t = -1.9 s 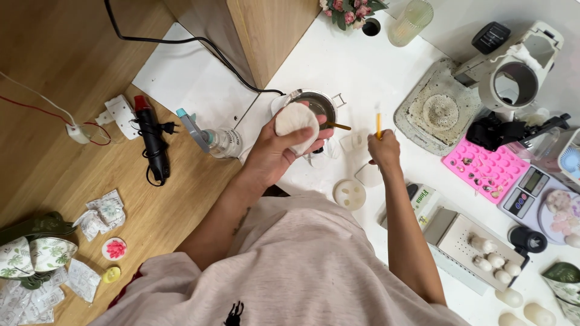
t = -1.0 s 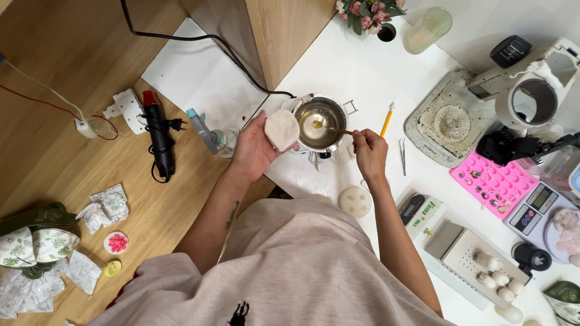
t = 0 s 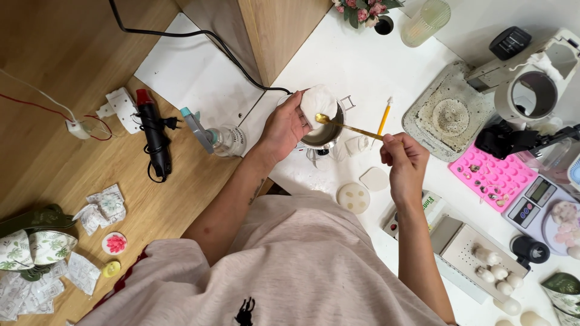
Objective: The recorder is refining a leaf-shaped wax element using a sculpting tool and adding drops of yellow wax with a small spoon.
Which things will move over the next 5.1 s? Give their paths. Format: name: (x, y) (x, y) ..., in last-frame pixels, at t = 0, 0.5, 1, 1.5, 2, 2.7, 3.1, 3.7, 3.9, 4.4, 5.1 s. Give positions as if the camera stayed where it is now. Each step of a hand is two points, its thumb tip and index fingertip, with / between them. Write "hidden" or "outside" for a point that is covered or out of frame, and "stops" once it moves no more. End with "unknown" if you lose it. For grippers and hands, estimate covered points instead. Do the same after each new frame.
white leaf-shaped silicone mold: (319, 106) (321, 107) (323, 112) (283, 112) (290, 116) (325, 116) (324, 113) (319, 107) (317, 106) (319, 102) (274, 121)
small long-handled gold spoon: (351, 128) (355, 129) (359, 121) (334, 131) (352, 126) (352, 129) (356, 132) (362, 128) (365, 130) (359, 141) (329, 131)
left hand: (297, 91)/(316, 91) (302, 98)/(313, 92) (302, 99)/(315, 98) (266, 104)/(277, 101) (271, 107)/(285, 105) (305, 106)/(320, 106) (304, 106)/(318, 103) (299, 103)/(310, 96) (298, 103)/(309, 95) (296, 102)/(309, 92) (255, 117)/(267, 112)
right hand: (389, 135)/(383, 150) (394, 134)/(389, 152) (396, 131)/(390, 149) (359, 130)/(354, 143) (384, 137)/(376, 143) (383, 139)/(377, 153) (389, 139)/(385, 156) (393, 136)/(387, 152) (395, 138)/(390, 155) (393, 144)/(388, 162) (349, 130)/(345, 144)

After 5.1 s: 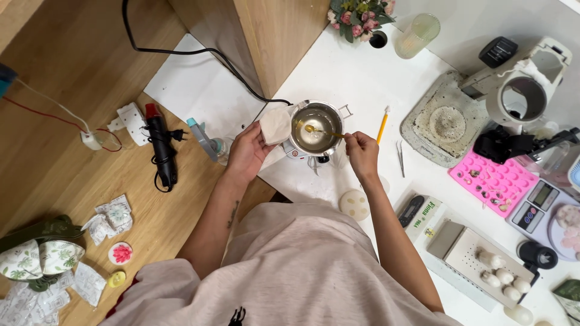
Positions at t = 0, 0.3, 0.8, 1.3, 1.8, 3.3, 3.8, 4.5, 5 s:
white leaf-shaped silicone mold: (275, 126) (281, 126) (318, 127) (319, 127) (320, 129) (307, 117) (301, 115) (321, 115) (321, 115)
small long-handled gold spoon: (327, 132) (343, 129) (349, 137) (350, 129) (349, 130) (363, 132) (335, 137) (344, 139) (345, 140)
left hand: (257, 123)/(269, 118) (263, 123)/(273, 119) (299, 119)/(308, 118) (301, 120)/(312, 118) (300, 121)/(313, 118) (289, 114)/(299, 108) (282, 114)/(292, 107) (302, 114)/(311, 113) (302, 113)/(313, 111)
right hand: (348, 134)/(345, 148) (372, 137)/(366, 148) (384, 143)/(379, 160) (385, 139)/(379, 156) (384, 138)/(378, 155) (400, 141)/(396, 156) (359, 139)/(354, 152) (377, 150)/(371, 166) (378, 152)/(373, 169)

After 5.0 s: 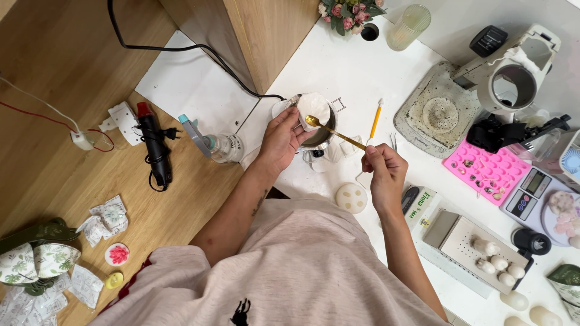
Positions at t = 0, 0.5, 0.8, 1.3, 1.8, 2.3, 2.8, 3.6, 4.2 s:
white leaf-shaped silicone mold: (314, 110) (315, 112) (315, 112) (315, 113) (315, 114) (310, 116) (303, 120) (295, 124) (305, 124)
small long-handled gold spoon: (338, 134) (341, 134) (341, 134) (341, 133) (339, 134) (346, 128) (349, 118) (339, 124) (343, 128)
left hand: (295, 109)/(305, 106) (295, 109)/(305, 108) (296, 109)/(306, 108) (295, 110)/(305, 109) (295, 110)/(305, 109) (291, 112)/(302, 110) (283, 115)/(293, 113) (274, 119)/(285, 118) (287, 119)/(297, 119)
right hand: (371, 145)/(366, 162) (375, 147)/(370, 161) (375, 147)/(371, 161) (373, 146)/(369, 160) (373, 145)/(368, 159) (380, 141)/(374, 155) (375, 129)/(367, 140) (371, 133)/(363, 146) (372, 138)/(369, 154)

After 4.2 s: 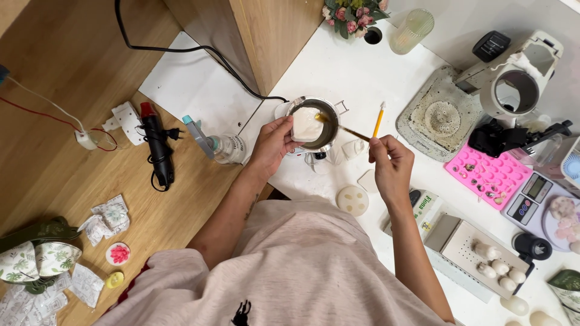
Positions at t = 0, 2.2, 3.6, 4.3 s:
white leaf-shaped silicone mold: (307, 124) (306, 121) (348, 105) (522, 208)
small long-handled gold spoon: (345, 129) (310, 104) stops
left hand: (290, 118)/(299, 118) (286, 113)/(300, 113) (318, 110)/(333, 97) (491, 181)/(514, 186)
right hand: (375, 139)/(371, 155) (461, 196)/(448, 189) (363, 176)/(378, 156) (430, 238)/(444, 234)

